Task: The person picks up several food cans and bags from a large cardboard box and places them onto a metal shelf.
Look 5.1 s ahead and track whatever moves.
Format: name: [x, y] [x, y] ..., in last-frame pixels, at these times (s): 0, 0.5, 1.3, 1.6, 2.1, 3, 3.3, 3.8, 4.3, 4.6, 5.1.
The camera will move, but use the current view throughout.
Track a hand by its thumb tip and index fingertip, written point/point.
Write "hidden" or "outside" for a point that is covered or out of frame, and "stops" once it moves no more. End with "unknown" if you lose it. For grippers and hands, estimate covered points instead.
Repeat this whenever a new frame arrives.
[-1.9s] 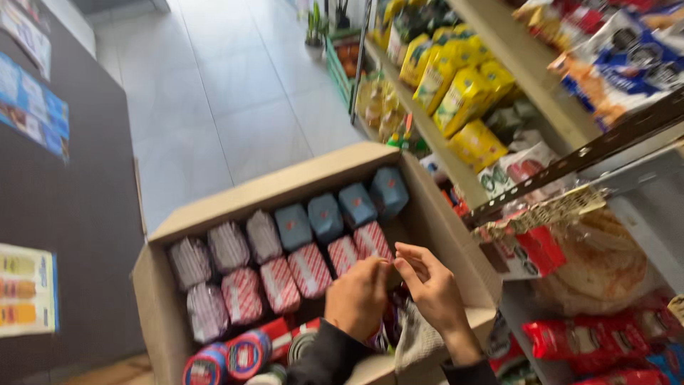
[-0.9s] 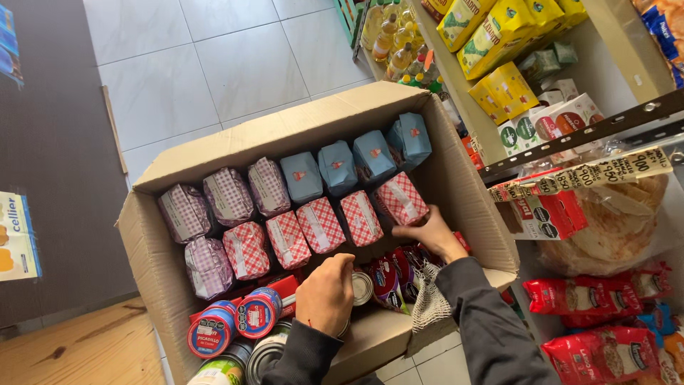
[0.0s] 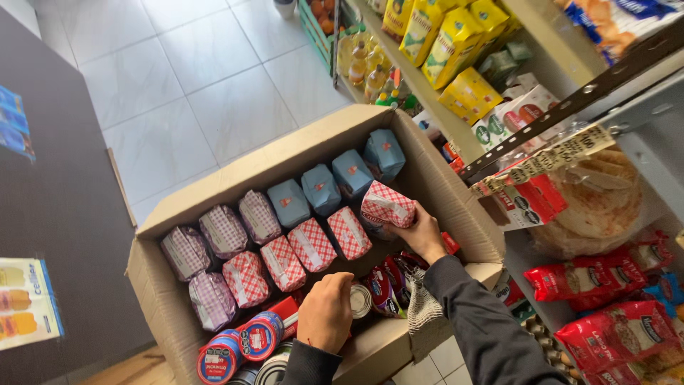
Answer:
red checkered Cañuelas flour bag: [386, 209] [520, 202] outside outside outside outside stops
red checkered Cañuelas flour bag: [348, 233] [348, 233] [348, 233] [348, 233] [348, 233] [348, 233] [348, 233] [348, 233] [348, 233] [350, 229] [368, 220]
left hand: [348, 283]/[351, 278] [472, 258]/[456, 180] outside outside outside outside [668, 179]/[672, 155] [338, 244]/[351, 243] [319, 269]/[327, 271] [315, 276]/[328, 277] [359, 279]/[343, 249]
right hand: [385, 227]/[401, 212] [510, 232]/[521, 206] outside outside outside outside outside [374, 269]/[371, 249] [339, 258]/[366, 232] [344, 250]/[369, 234] [374, 236]/[397, 218]

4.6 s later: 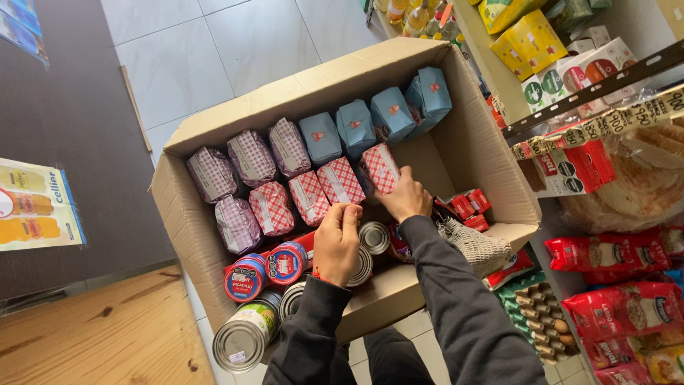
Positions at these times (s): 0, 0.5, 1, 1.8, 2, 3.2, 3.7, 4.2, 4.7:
red checkered Cañuelas flour bag: [381, 169] [408, 157] [563, 147] outside outside outside stops
left hand: [348, 206]/[359, 210] [394, 214]/[378, 183] [577, 220]/[530, 99] outside outside outside [653, 164]/[643, 150] [375, 244]/[381, 241] [331, 252]/[337, 238]
right hand: [372, 189]/[399, 177] [411, 175]/[437, 160] [584, 174]/[632, 135] outside outside outside [656, 173]/[613, 144] [348, 208]/[355, 184] [342, 211]/[363, 177]

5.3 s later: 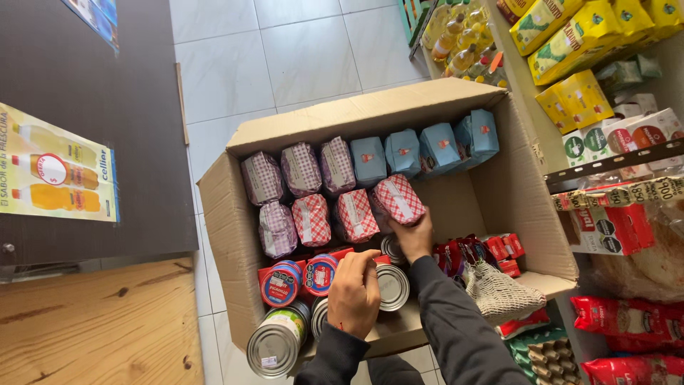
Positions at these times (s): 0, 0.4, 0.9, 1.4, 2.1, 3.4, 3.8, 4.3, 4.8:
red checkered Cañuelas flour bag: [397, 202] [419, 204] [571, 235] outside outside outside stops
left hand: [370, 264]/[379, 254] [381, 253]/[389, 246] [546, 271]/[506, 206] outside outside [661, 287]/outside [392, 249]/[393, 232] [360, 264]/[360, 254] [361, 261]/[362, 249]
right hand: [387, 218]/[409, 207] [423, 219]/[446, 202] [598, 277]/[604, 239] outside outside [657, 245]/[627, 210] [409, 230]/[408, 215] [353, 239]/[374, 199] [357, 239]/[369, 215]

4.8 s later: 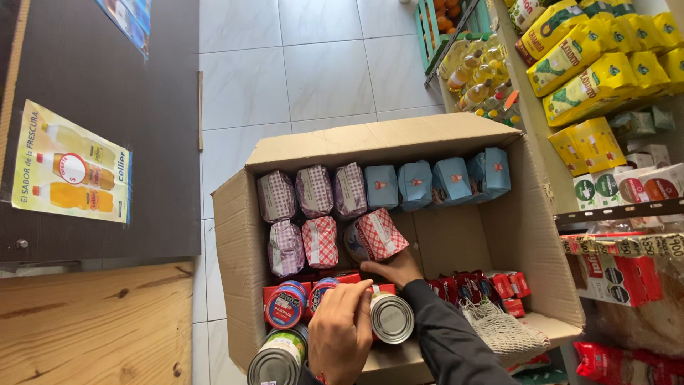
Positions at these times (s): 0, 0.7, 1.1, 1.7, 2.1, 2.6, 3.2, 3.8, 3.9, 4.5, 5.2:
red checkered Cañuelas flour bag: [375, 236] [417, 245] [578, 310] outside outside outside stops
red checkered Cañuelas flour bag: [320, 242] [320, 242] [320, 242] [320, 242] [320, 242] [320, 242] [320, 242] [320, 242] [322, 240] [341, 234] [361, 242]
left hand: [369, 294]/[371, 281] [398, 295]/[404, 284] [514, 341]/[520, 277] outside outside outside [530, 273]/[514, 274] [319, 296]/[318, 283] [316, 298]/[316, 288] [321, 293]/[322, 282] [343, 303]/[347, 290]
right hand: [362, 266]/[376, 242] [415, 261]/[439, 248] [563, 337]/[589, 311] outside outside outside [615, 318]/[505, 271] [324, 261]/[317, 215] [313, 252]/[310, 218] [334, 251]/[376, 216] [379, 248]/[385, 230]

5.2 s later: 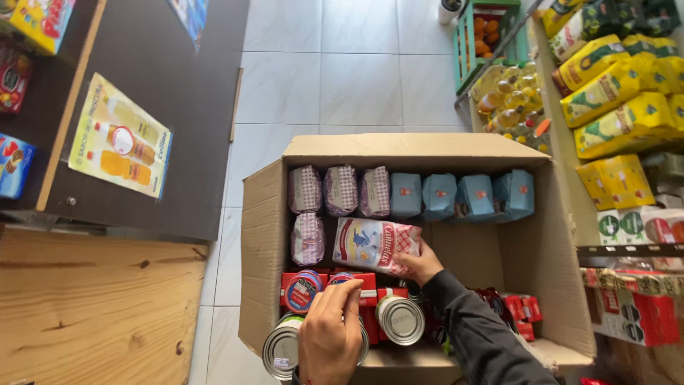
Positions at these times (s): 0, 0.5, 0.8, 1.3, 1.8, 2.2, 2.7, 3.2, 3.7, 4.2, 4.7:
red checkered Cañuelas flour bag: [376, 246] [521, 278] [653, 331] outside outside outside outside outside stops
left hand: [357, 295]/[362, 283] [473, 297]/[549, 249] [580, 364]/[636, 267] outside outside outside outside outside [654, 357]/[661, 321] [386, 329]/[384, 328] [299, 321]/[309, 308]
right hand: [393, 254]/[400, 237] [518, 293]/[537, 263] [665, 347]/[639, 322] outside outside outside outside outside [616, 353]/[621, 322] [381, 287]/[380, 273] [288, 251]/[328, 232]

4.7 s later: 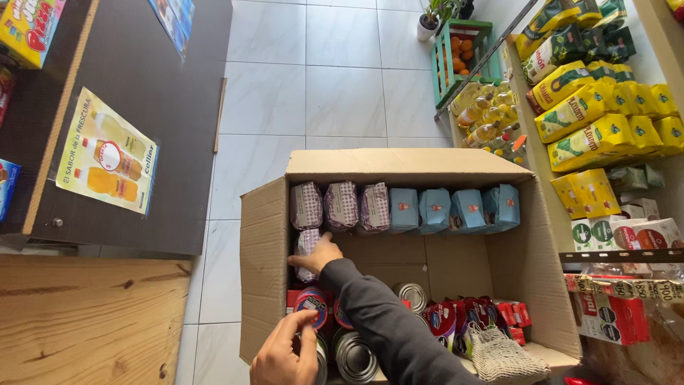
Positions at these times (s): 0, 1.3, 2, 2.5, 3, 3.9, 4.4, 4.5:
purple checkered Pureza flour bag: [307, 255] [527, 277] outside outside outside outside hidden hidden
left hand: [308, 328]/[317, 314] [488, 326]/[491, 227] outside outside outside outside [680, 338]/[661, 321] [574, 302]/[570, 309]
right hand: [287, 260]/[325, 240] [627, 321]/[551, 241] outside outside outside outside [670, 356]/[667, 330] [580, 321]/[575, 299]

